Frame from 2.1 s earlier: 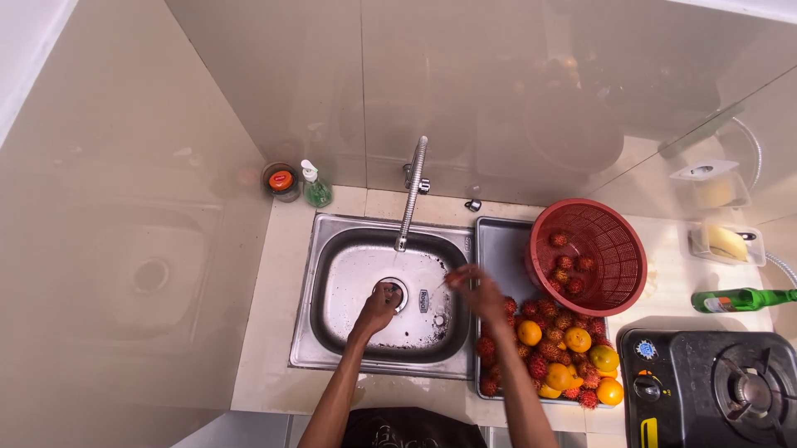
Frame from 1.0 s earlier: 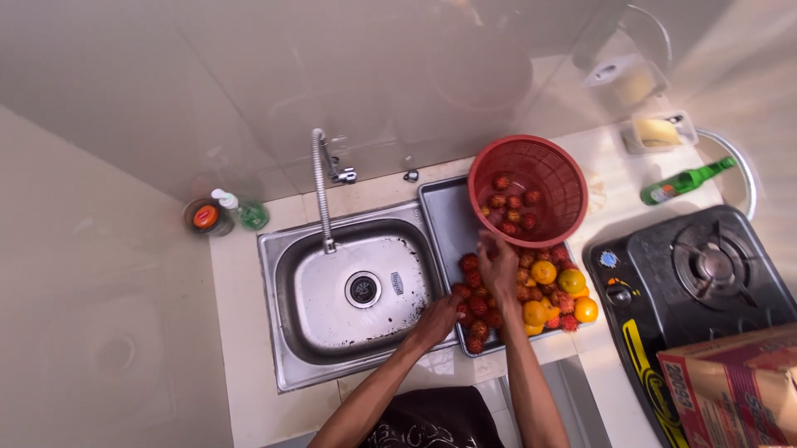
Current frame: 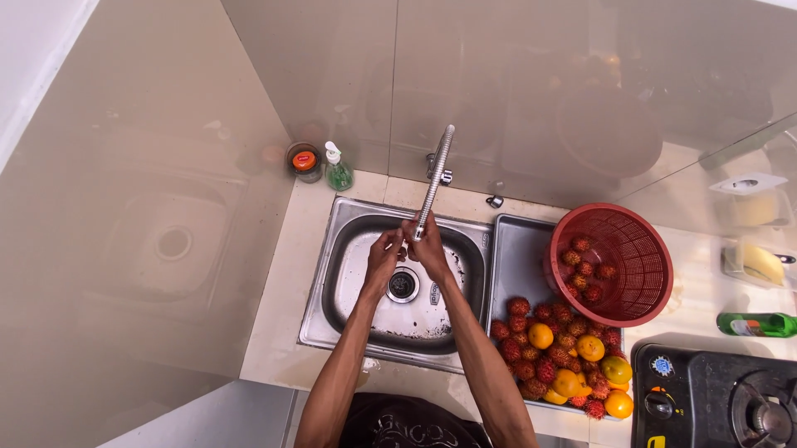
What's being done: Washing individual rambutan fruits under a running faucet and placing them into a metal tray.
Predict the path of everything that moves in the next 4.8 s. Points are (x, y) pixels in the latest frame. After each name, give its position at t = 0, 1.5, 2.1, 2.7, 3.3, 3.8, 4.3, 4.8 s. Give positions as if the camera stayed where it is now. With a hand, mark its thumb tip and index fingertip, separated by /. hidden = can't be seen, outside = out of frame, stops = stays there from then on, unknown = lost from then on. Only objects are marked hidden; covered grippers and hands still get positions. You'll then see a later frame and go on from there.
red rambutan: (408, 234) (408, 228) (408, 225) (408, 230) (419, 244) (418, 244) (419, 244) (415, 249)
left hand: (402, 231)/(407, 233) (391, 228)/(408, 237) (403, 230)/(406, 213) (397, 226)/(412, 219) (428, 251)/(425, 234) (415, 228)/(405, 214) (423, 240)/(413, 221) (406, 238)/(410, 222)
right hand: (405, 220)/(410, 220) (416, 219)/(406, 211) (415, 226)/(411, 214) (406, 242)/(416, 220) (431, 221)/(422, 224) (426, 227)/(415, 220) (424, 220)/(412, 236) (418, 226)/(406, 238)

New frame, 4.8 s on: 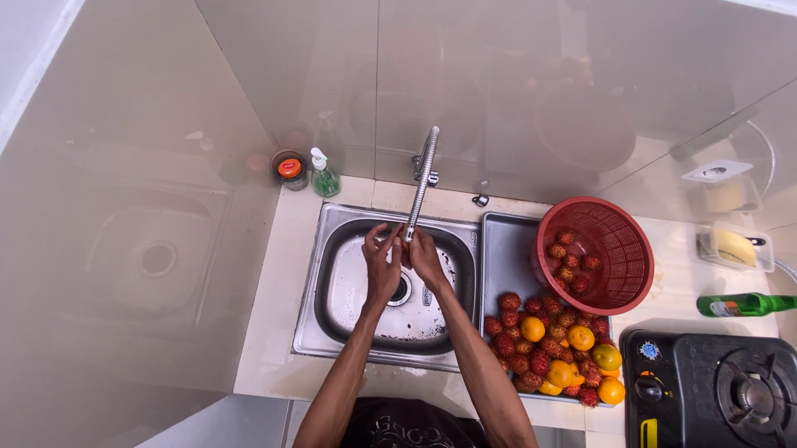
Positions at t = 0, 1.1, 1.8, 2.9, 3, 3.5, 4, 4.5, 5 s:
red rambutan: (406, 251) hidden (404, 247) (401, 230) (402, 228) (400, 233) (400, 230) (407, 247) (406, 245)
left hand: (397, 241)/(400, 225) (388, 232)/(392, 239) (399, 228)/(406, 248) (402, 266)/(405, 237) (401, 264)/(402, 233) (384, 245)/(376, 228) (404, 232)/(403, 218) (401, 218)/(410, 231) (393, 225)/(406, 227)
right hand: (408, 228)/(397, 241) (395, 234)/(394, 244) (405, 233)/(403, 233) (408, 207)/(397, 219) (404, 213)/(394, 223) (406, 217)/(393, 225) (411, 236)/(400, 219) (401, 246)/(409, 225) (407, 239)/(401, 233)

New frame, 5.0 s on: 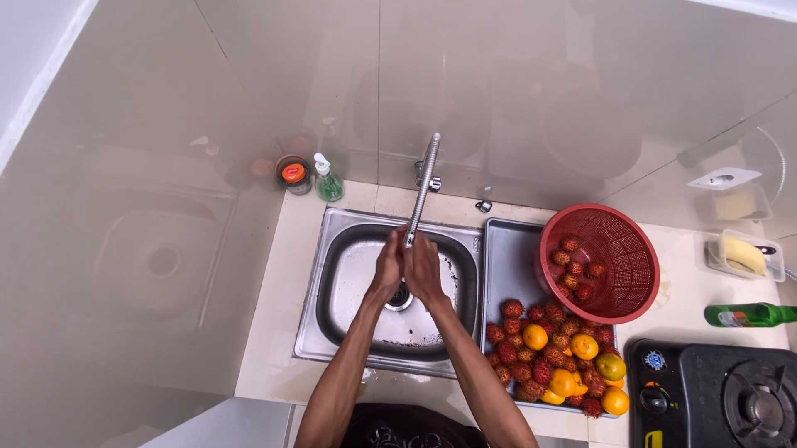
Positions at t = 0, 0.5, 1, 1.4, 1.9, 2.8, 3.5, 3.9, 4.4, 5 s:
red rambutan: (408, 251) (406, 248) hidden hidden hidden (415, 244) (419, 241) (419, 237) (409, 230) (416, 240)
left hand: (395, 230)/(409, 233) (401, 234)/(403, 216) (399, 234)/(403, 215) (398, 234)/(405, 218) (395, 234)/(400, 220) (405, 228)/(416, 227) (405, 220)/(418, 233) (412, 217)/(425, 218) (406, 214)/(418, 225) (407, 224)/(419, 235)
right hand: (409, 245)/(403, 238) (409, 238)/(400, 227) (408, 241)/(398, 232) (399, 246)/(391, 235) (405, 245)/(394, 233) (423, 228)/(409, 233) (429, 236)/(427, 218) (433, 236)/(421, 220) (432, 229)/(410, 222) (435, 237)/(421, 220)

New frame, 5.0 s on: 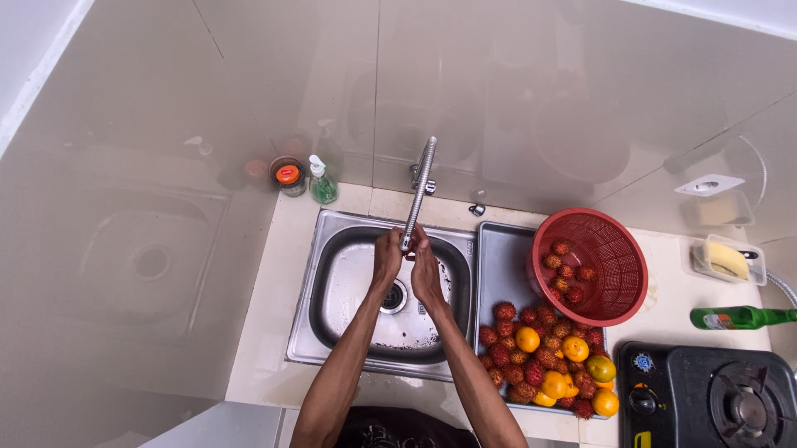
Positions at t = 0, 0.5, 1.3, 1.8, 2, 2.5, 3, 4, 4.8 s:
left hand: (402, 226)/(414, 238) (425, 245)/(416, 231) (405, 222)/(405, 227) (405, 244)/(411, 225) (404, 244)/(404, 211) (391, 234)/(379, 213) (399, 230)/(395, 220) (390, 235)/(386, 222) (397, 211)/(386, 209)
right hand: (430, 240)/(416, 223) (440, 234)/(420, 218) (438, 232)/(422, 218) (412, 233)/(407, 227) (415, 229)/(405, 241) (406, 232)/(399, 240) (403, 231)/(400, 235) (388, 234)/(393, 230) (381, 246)/(393, 233)

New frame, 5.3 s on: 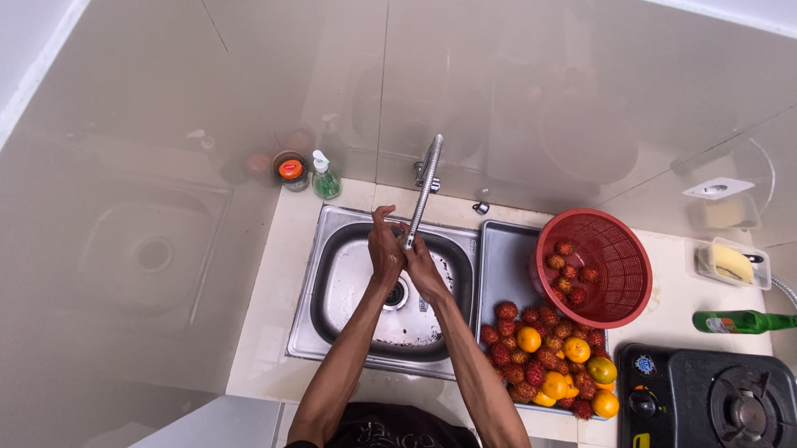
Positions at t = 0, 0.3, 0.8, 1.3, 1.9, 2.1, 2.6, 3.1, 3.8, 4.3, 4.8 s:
left hand: (404, 235)/(391, 211) (406, 233)/(393, 207) (397, 229)/(408, 218) (413, 255)/(395, 228) (397, 235)/(381, 217) (392, 232)/(371, 206) (440, 249)/(398, 196) (468, 277)/(405, 199) (483, 318)/(394, 198) (451, 268)/(377, 192) (401, 248)/(396, 224)
right hand: (402, 236)/(398, 227) (420, 228)/(398, 239) (407, 231)/(407, 236) (397, 234)/(414, 224) (414, 235)/(417, 236) (415, 238)/(416, 240) (407, 245)/(415, 246) (405, 250)/(411, 249) (400, 243)/(402, 239) (391, 234)/(391, 229) (400, 238)/(397, 229)

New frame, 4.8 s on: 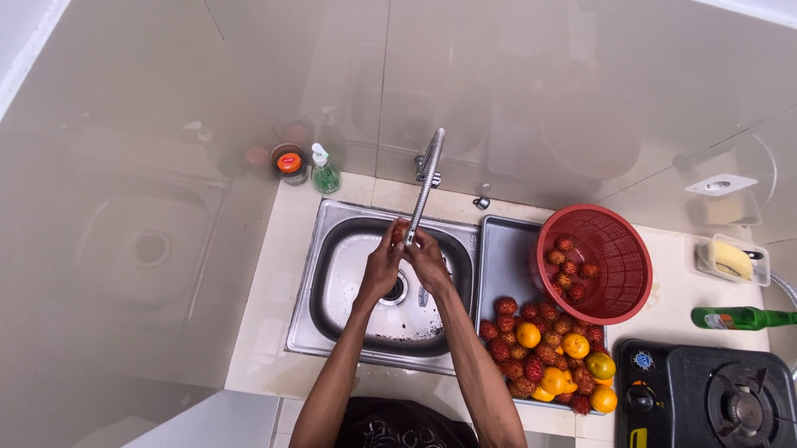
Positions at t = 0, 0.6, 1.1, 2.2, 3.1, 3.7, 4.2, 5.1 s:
red rambutan: (401, 233) (412, 246) (448, 239) (584, 251) stops
red rambutan: hidden hidden hidden (509, 305) (413, 242) (408, 238) (415, 236) (414, 246)
left hand: (401, 242)/(396, 218) (397, 250)/(391, 236) (398, 277)/(396, 267) (419, 304)/(419, 296) (405, 240)/(401, 224) (402, 224)/(409, 226) (407, 222)/(413, 215) (413, 230)/(420, 217)
right hand: (400, 232)/(397, 223) (412, 247)/(422, 240) (447, 242)/(462, 232) (501, 306)/(515, 294) (411, 235)/(416, 228) (401, 228)/(405, 222) stops

